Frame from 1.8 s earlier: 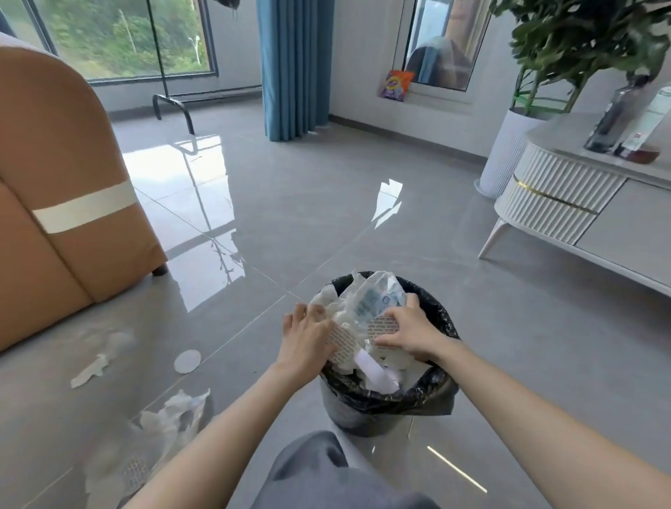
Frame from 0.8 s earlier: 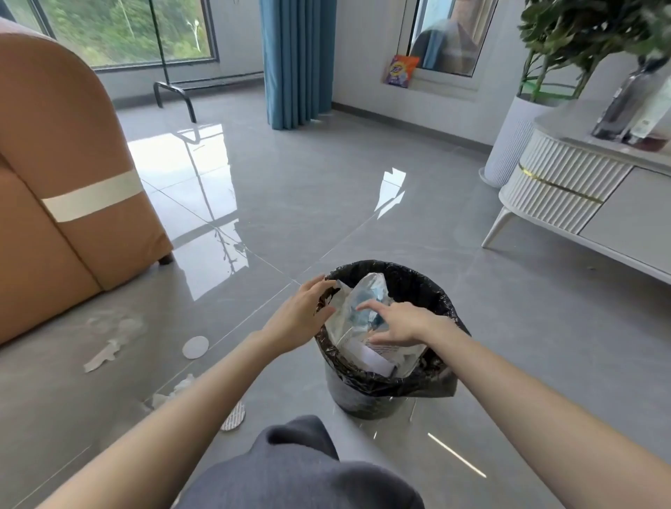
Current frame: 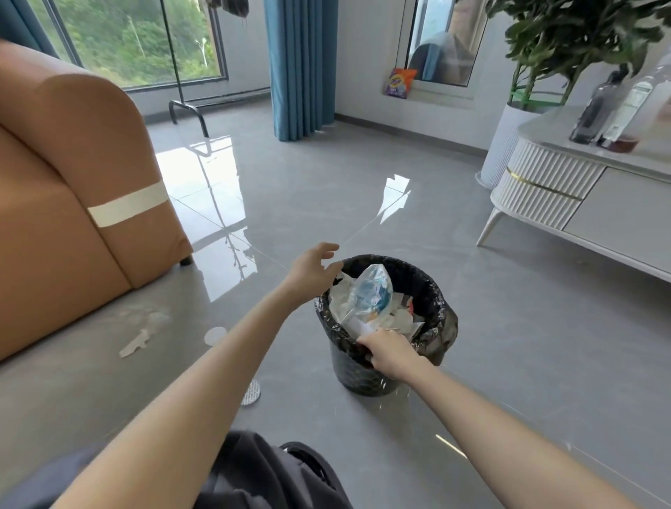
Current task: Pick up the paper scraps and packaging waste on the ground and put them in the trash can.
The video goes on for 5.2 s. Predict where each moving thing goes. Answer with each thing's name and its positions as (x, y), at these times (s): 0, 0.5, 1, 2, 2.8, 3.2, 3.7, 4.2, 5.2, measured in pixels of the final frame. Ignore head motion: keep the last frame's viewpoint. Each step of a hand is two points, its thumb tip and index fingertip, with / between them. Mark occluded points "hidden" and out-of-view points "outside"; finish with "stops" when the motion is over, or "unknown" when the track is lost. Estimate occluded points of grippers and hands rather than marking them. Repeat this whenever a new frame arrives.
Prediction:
black trash can with liner: (382, 323) (486, 317) (509, 361) (488, 349) stops
white round paper disc: hidden (362, 317) (362, 317) (362, 317) (362, 317) (335, 381) (321, 399) (318, 384) (463, 328)
small thin stick: hidden (411, 384) (411, 384) (411, 384) (411, 384) (411, 384) (388, 369) (372, 360) hidden
left hand: (340, 261)/(337, 243) (376, 296)/(374, 279) (369, 332)/(366, 317) (318, 310)/(318, 301) (333, 389)/(330, 367) (340, 392)/(346, 372) (323, 402)/(316, 383) (315, 380)/(314, 367) (446, 315)/(439, 294)
right hand: (378, 351)/(367, 354) (466, 337)/(448, 334) (489, 376)/(475, 366) (361, 334)/(359, 322) (373, 374)/(361, 368) (397, 394)/(403, 384) (383, 377)/(395, 377) (378, 367)/(378, 373) (502, 329)/(506, 322)

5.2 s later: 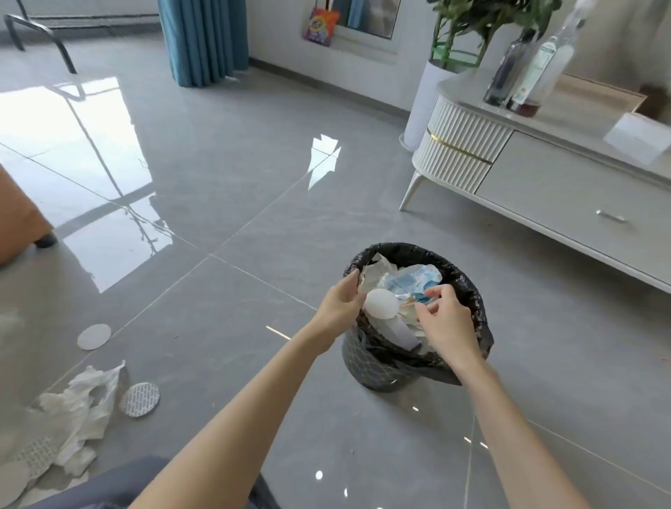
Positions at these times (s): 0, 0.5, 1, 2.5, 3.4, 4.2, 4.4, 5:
white tissue sheet: outside outside outside outside outside (378, 223) (387, 252) (385, 287)
printed round seal with crumpled tissue: (103, 401) (103, 401) (103, 401) (84, 430) (77, 314) (408, 251) (427, 272) (391, 306)
left hand: (364, 293)/(357, 269) (236, 223)/(239, 202) (35, 328)/(43, 311) outside outside (379, 239)/(366, 208) (412, 261)/(378, 241) (359, 298)/(353, 268)
right hand: (420, 303)/(424, 295) (279, 261)/(279, 257) (161, 334)/(160, 330) (58, 444)/(64, 430) (52, 307)/(61, 291) (406, 230)/(422, 213) (433, 258)/(444, 247) (389, 295)/(393, 284)

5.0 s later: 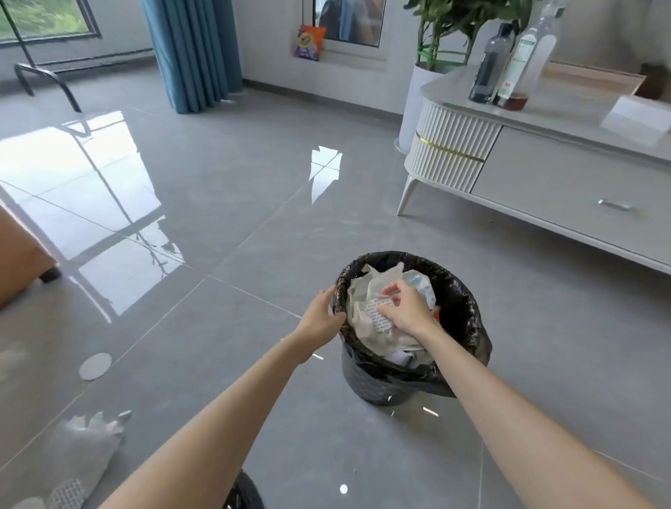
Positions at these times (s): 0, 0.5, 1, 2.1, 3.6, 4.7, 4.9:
black trash can with liner: (407, 331) (407, 328) (408, 335) outside outside outside outside
printed round seal with crumpled tissue: (382, 317) (384, 324) outside stops
left hand: (344, 313)/(338, 281) (354, 324)/(345, 295) (343, 312)/(333, 290) outside outside outside outside
right hand: (378, 306)/(382, 295) (384, 332)/(384, 322) (376, 363)/(375, 356) outside outside outside outside

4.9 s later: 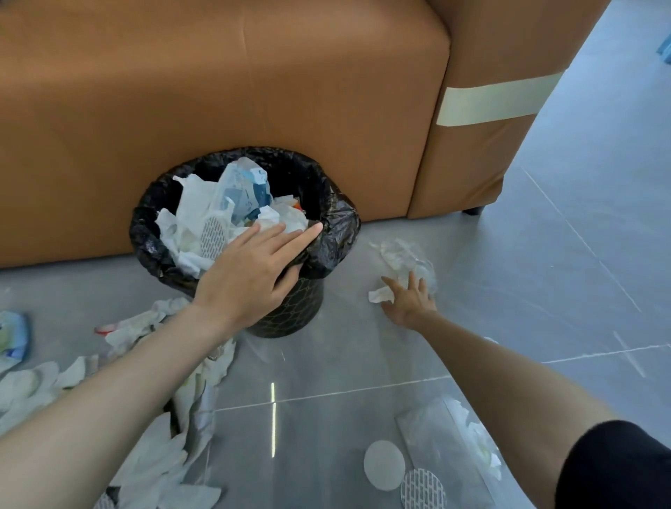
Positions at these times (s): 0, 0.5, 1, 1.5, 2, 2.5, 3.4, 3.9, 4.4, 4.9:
clear plastic wrapper with paper scrap: (401, 273) (366, 364) (366, 421) (325, 467) (311, 464) (309, 434) (180, 189) (169, 196) stops
translucent bag with printed round seal: (440, 457) (440, 457) (440, 457) (440, 457) (440, 457) (415, 464) (246, 152) (243, 179) stops
left hand: (296, 264)/(315, 224) (293, 279)/(309, 234) outside/(348, 376) (334, 499)/(328, 470) (311, 484)/(311, 464) (307, 459)/(305, 434) (179, 191)/(167, 174) (121, 223)/(106, 186) (313, 423)/(320, 391) (368, 492)/(370, 441)
right hand: (383, 300)/(384, 276) (382, 383)/(381, 379) (379, 454)/(390, 431) outside/(354, 466) (401, 481)/(426, 410) (422, 478)/(418, 442) (240, 151)/(268, 140) (256, 196)/(265, 199) outside/(417, 476) outside

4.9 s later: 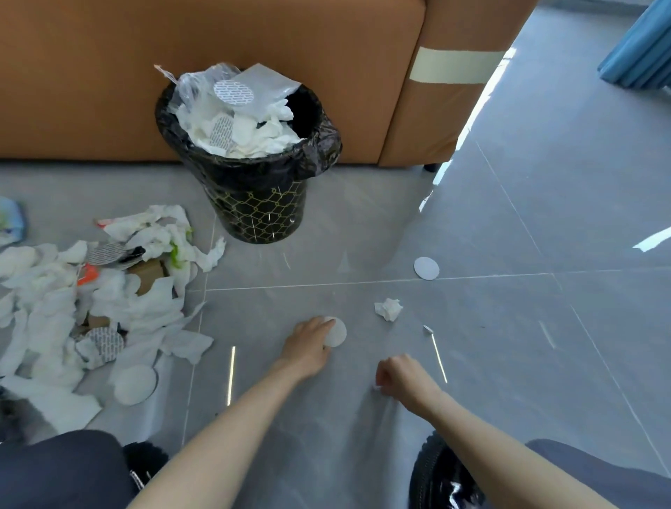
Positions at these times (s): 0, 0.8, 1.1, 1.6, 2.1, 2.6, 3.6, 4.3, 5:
white round paper disc: (332, 332) (320, 363) (319, 364) (319, 364) (329, 305) (252, 307) (223, 357) hidden hidden
white round paper disc: (426, 268) (426, 268) (426, 268) (426, 268) (422, 265) (366, 277) (284, 274) (284, 86) (273, 92)
small crumpled tissue wad: (389, 309) (392, 320) hidden hidden hidden (377, 275) (303, 274) hidden hidden
white tissue piece: (187, 345) (187, 345) (187, 345) (187, 345) (187, 345) (187, 345) (210, 329) (187, 59) (198, 41)
left hand: (329, 343)/(332, 314) (326, 363)/(325, 338) (326, 362)/(322, 341) (326, 361)/(324, 344) (328, 291)/(324, 291) (248, 294)/(244, 297) (213, 346)/(207, 351) (201, 68)/(186, 65) (193, 67)/(202, 68)
right hand: (388, 390)/(381, 390) (387, 326)/(383, 322) (427, 328)/(428, 317) (429, 325)/(429, 332) (416, 267)/(423, 267) (359, 277)/(366, 276) (275, 272)/(284, 273) (265, 83)/(281, 85) (275, 76)/(283, 69)

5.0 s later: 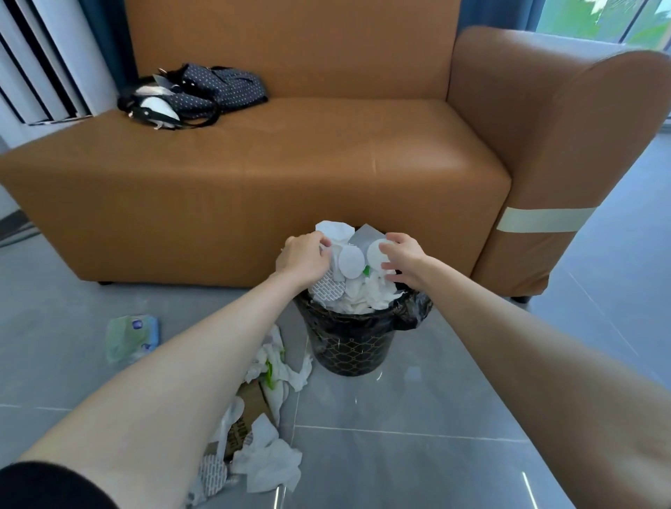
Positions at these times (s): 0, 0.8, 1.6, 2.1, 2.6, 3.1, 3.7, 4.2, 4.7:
black trash can with liner: (354, 310) (354, 310) (374, 322) (461, 349) (483, 342) stops
white tissue piece: (335, 237) (470, 325) stops
crumpled white tissue: (266, 458) (266, 458) (266, 458) (266, 458) (266, 458) (266, 458) (266, 458) (242, 461) (254, 508)
bunch of white tissue strips: outside outside outside outside outside outside outside (165, 480) (198, 490)
left hand: (323, 245)/(327, 243) (342, 298)/(343, 289) (338, 285)/(346, 277) (367, 368)/(371, 354) (301, 408)/(306, 387) (228, 508)/(237, 479) (203, 490)/(180, 448) (206, 499)/(180, 462) outside/(209, 507)
right hand: (383, 246)/(388, 236) (374, 299)/(362, 299) (406, 332)/(400, 337) (517, 396)/(506, 399) (420, 418)/(415, 415) outside outside (257, 471)/(259, 471) outside/(268, 502)

